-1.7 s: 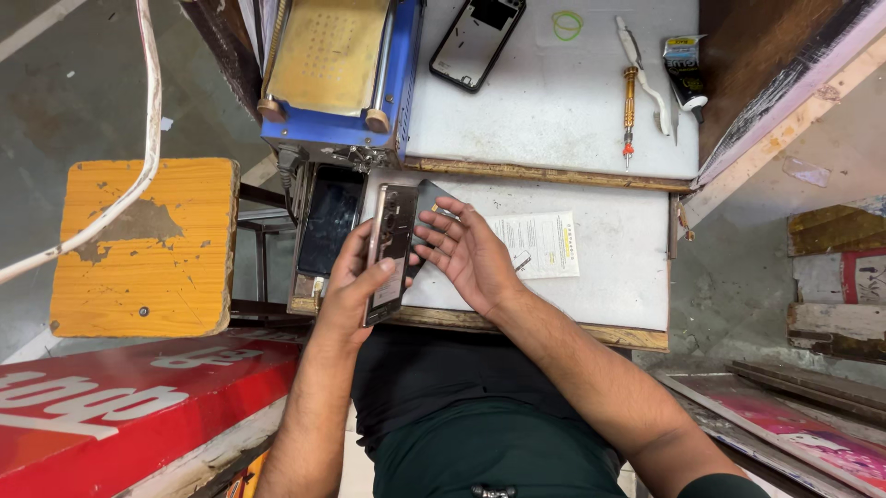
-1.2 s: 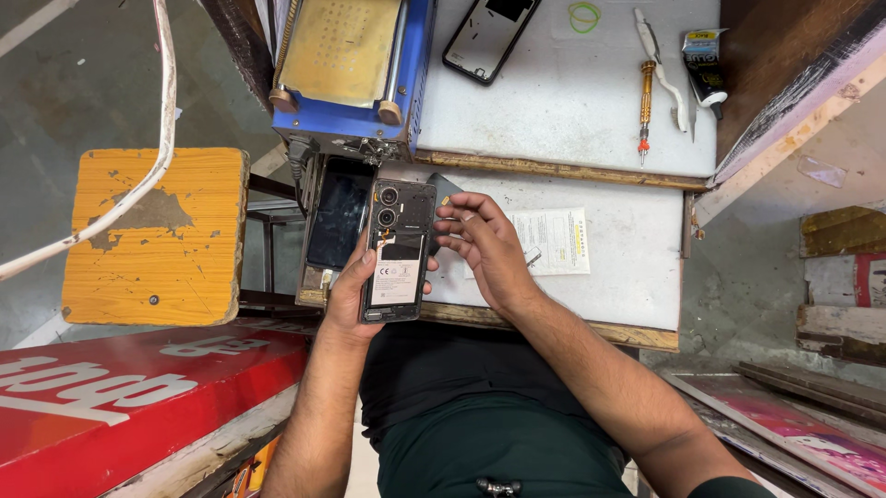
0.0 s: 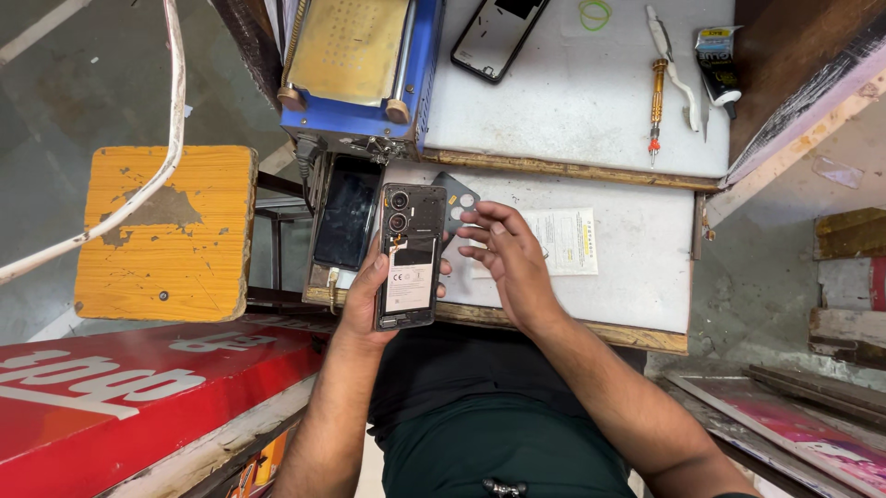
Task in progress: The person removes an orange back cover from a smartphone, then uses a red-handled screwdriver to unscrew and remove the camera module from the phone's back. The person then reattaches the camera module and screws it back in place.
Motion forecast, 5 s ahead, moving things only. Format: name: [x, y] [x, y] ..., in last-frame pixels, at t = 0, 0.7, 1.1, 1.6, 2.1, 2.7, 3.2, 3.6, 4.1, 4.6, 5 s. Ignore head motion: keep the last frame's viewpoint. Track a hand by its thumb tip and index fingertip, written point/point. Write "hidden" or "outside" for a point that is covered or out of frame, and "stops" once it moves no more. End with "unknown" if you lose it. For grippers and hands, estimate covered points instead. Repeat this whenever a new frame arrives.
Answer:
smartphone with back cover removed: [410, 256] [418, 253] [438, 254] [447, 239] [412, 229] [463, 212] [461, 217] [474, 215] [540, 234] [546, 249] [546, 250]
left hand: [382, 257]/[414, 216] [379, 250]/[435, 217] [397, 244]/[454, 222] [406, 223]/[460, 201] [421, 221]/[398, 183] [476, 214]/[432, 173] [486, 223]/[443, 171] [511, 229]/[456, 167] [533, 241]/[515, 190] [526, 217]/[532, 205] [380, 166]/[374, 159]
right hand: [496, 224]/[478, 207] [487, 263]/[482, 236] [495, 259]/[487, 236] [505, 291]/[501, 263] [467, 306]/[458, 268] [494, 288]/[492, 251] [501, 285]/[495, 253] [515, 270]/[510, 240] [550, 198]/[534, 189] [557, 208]/[533, 201] [556, 209]/[533, 200]

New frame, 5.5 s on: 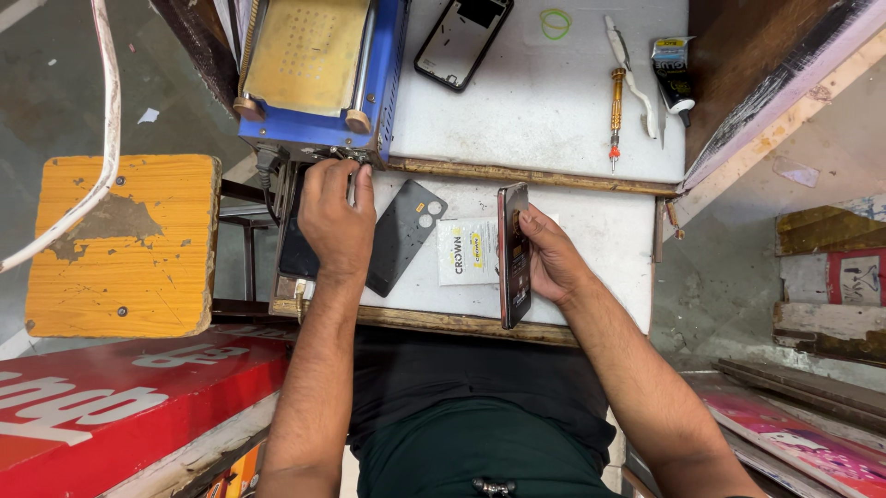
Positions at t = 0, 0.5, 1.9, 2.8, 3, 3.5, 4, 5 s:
left hand: [365, 169]/[352, 164] [362, 164]/[351, 163] [480, 229]/[481, 222] [472, 225]/[472, 217] [474, 228]/[474, 218] [479, 230]/[485, 215] [477, 235]/[473, 218] [483, 227]/[481, 222]

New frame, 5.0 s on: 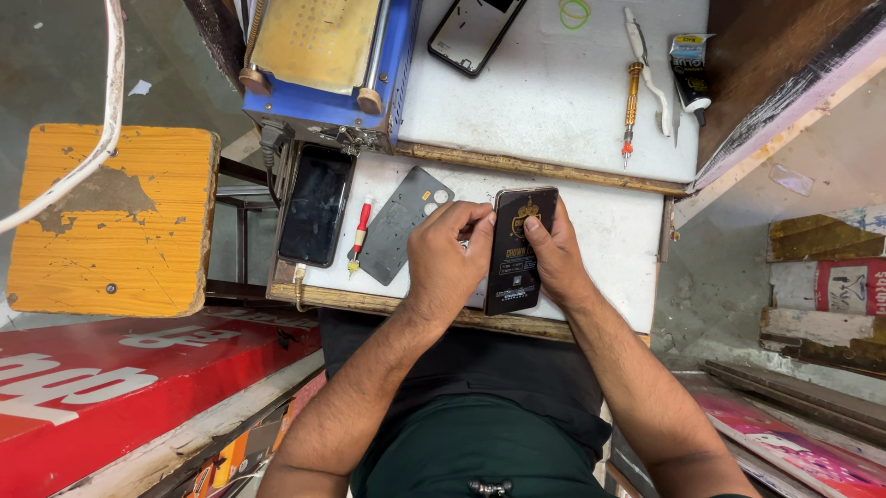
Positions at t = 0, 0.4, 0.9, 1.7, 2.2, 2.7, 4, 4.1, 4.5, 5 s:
smartphone with back cover removed: [519, 250] [524, 258] [518, 255] [518, 260] [498, 257] [487, 258] [505, 236] [504, 242] [490, 220] [461, 213]
small SIM card tray: hidden hidden hidden hidden hidden [444, 211] [406, 227] stops
left hand: [491, 218]/[489, 213] [495, 217]/[498, 211] [488, 216]/[491, 209] [431, 185]/[423, 177] [450, 217]/[453, 214] [446, 219]/[445, 224] [477, 270]/[467, 250] [467, 264]/[458, 244] [443, 220]/[420, 182] [485, 225]/[452, 183]
right hand: [529, 218]/[523, 199] [533, 216]/[510, 206] [525, 213]/[507, 203] [522, 216]/[500, 202] [498, 217]/[488, 204] [484, 220]/[480, 212] [530, 220]/[532, 208] [526, 238]/[536, 224] [514, 247]/[531, 235] [511, 262]/[503, 238]

